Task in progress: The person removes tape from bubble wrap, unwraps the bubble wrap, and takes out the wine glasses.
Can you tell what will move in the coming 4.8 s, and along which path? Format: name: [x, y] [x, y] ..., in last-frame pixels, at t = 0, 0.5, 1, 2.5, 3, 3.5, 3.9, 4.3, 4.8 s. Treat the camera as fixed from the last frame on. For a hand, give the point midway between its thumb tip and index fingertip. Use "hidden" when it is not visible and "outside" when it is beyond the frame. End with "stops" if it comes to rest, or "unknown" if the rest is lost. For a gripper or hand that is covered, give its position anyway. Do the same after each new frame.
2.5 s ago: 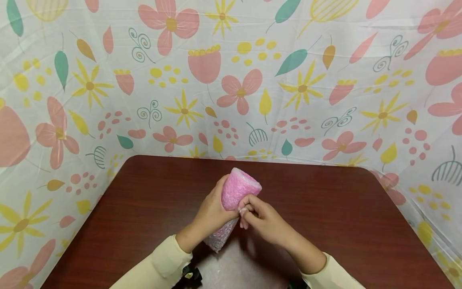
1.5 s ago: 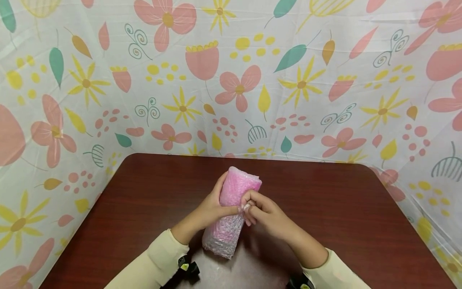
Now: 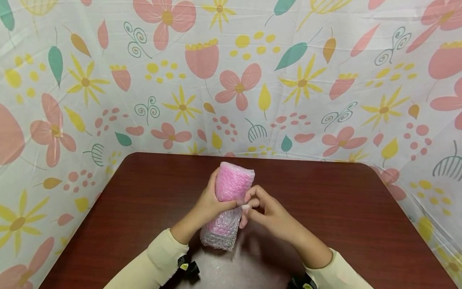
pink wine glass in bubble wrap: [227, 206] [225, 203] [225, 203] [229, 206] [232, 210] [238, 216] stops
strip of clear tape: [245, 207] [248, 204] [246, 201] [247, 202] [249, 198] [250, 194] [252, 190] hidden hidden
left hand: [239, 182] [236, 180] [235, 179] [238, 179] [241, 183] [247, 194] [246, 197] [244, 196] [242, 198]
right hand: [251, 206] [250, 199] [250, 203] [255, 203] [256, 198] [258, 197] [256, 192] [255, 188] [244, 190]

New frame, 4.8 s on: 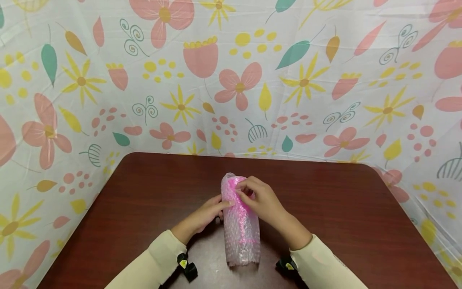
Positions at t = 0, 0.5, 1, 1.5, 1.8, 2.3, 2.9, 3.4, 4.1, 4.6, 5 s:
pink wine glass in bubble wrap: [240, 220] [240, 218] [232, 219] [226, 219] [226, 219] [226, 219] [231, 219] stops
left hand: [242, 200] [235, 196] [219, 188] [215, 191] [216, 192] [214, 192] [221, 200] [222, 200] [224, 206] stops
right hand: [244, 192] [236, 191] [222, 193] [216, 196] [215, 197] [214, 197] [229, 191] [225, 195] [222, 197] stops

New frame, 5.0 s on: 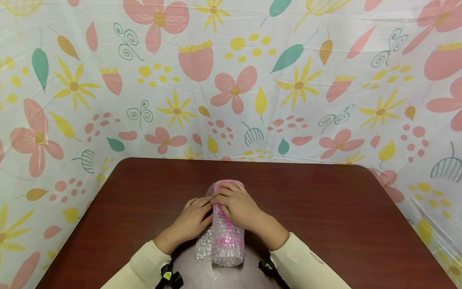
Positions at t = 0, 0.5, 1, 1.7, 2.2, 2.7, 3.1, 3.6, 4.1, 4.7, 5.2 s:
pink wine glass in bubble wrap: [227, 224] [228, 224] [230, 223] [232, 224] [233, 223] [235, 223] [235, 223] [237, 224] stops
right hand: [222, 203] [221, 203] [226, 205] [229, 205] [231, 204] [234, 205] [235, 205] [237, 204] [240, 203] stops

